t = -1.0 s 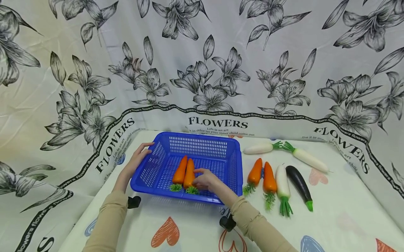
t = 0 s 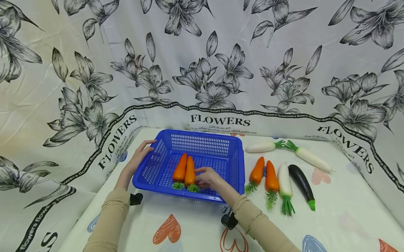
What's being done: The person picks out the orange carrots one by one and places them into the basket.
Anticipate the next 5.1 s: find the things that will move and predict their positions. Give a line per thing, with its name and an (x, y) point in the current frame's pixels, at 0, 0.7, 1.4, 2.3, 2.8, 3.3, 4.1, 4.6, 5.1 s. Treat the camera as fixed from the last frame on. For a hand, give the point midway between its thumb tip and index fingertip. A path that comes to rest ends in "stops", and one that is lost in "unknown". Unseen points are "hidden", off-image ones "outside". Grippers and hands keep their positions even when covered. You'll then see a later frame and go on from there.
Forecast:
right hand: (189, 178) (193, 171) (195, 168) (203, 172) (209, 172) (218, 170) (237, 163) (253, 162) (259, 165)

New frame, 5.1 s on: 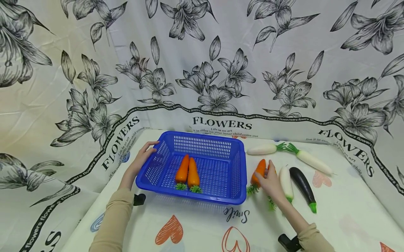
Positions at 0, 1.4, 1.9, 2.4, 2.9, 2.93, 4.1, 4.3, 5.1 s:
orange carrot with green top: (259, 172) (257, 171) (256, 169) (256, 168) (255, 169) (255, 169) (256, 169) (257, 168) (263, 163)
right hand: (261, 167) (251, 171) (249, 170) (248, 169) (248, 170) (248, 170) (248, 170) (249, 168) (257, 162)

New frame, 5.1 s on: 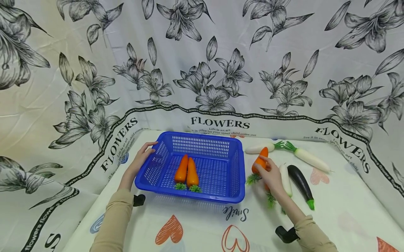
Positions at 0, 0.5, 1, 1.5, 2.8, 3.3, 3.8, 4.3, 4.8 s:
orange carrot with green top: (260, 161) (259, 159) (254, 158) (239, 159) (214, 164) (206, 168) (205, 172) stops
right hand: (255, 161) (255, 158) (250, 156) (236, 157) (210, 162) (201, 165) (198, 170) (200, 174) (201, 178)

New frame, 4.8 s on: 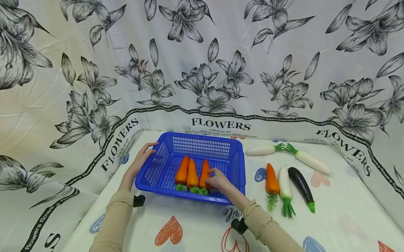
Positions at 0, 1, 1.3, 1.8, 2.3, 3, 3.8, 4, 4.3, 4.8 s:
right hand: (202, 179) (199, 180) (200, 178) (202, 173) (207, 167) (211, 168) (217, 168) (221, 167) (228, 166) (244, 165)

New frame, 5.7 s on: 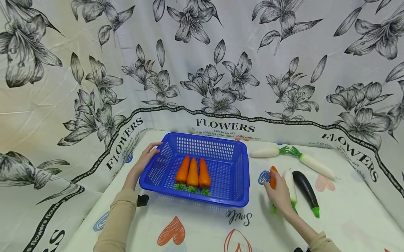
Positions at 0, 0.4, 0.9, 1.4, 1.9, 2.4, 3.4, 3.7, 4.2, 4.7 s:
orange carrot with green top: (273, 178) (273, 179) (272, 180) (270, 180) (270, 180) (270, 180) (268, 175) (268, 170) (264, 163) (256, 162)
right hand: (266, 177) (268, 179) (267, 183) (262, 182) (262, 182) (262, 182) (262, 176) (263, 171) (260, 163) (254, 162)

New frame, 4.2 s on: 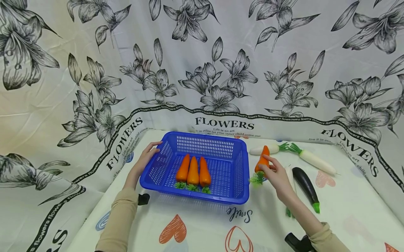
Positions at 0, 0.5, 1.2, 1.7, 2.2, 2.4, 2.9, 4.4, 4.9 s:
orange carrot with green top: (263, 160) (255, 159) (248, 160) (241, 158) (234, 156) (232, 156) (225, 159) (217, 173) (217, 174)
right hand: (259, 160) (253, 159) (245, 159) (238, 158) (231, 156) (229, 156) (223, 158) (211, 173) (212, 176)

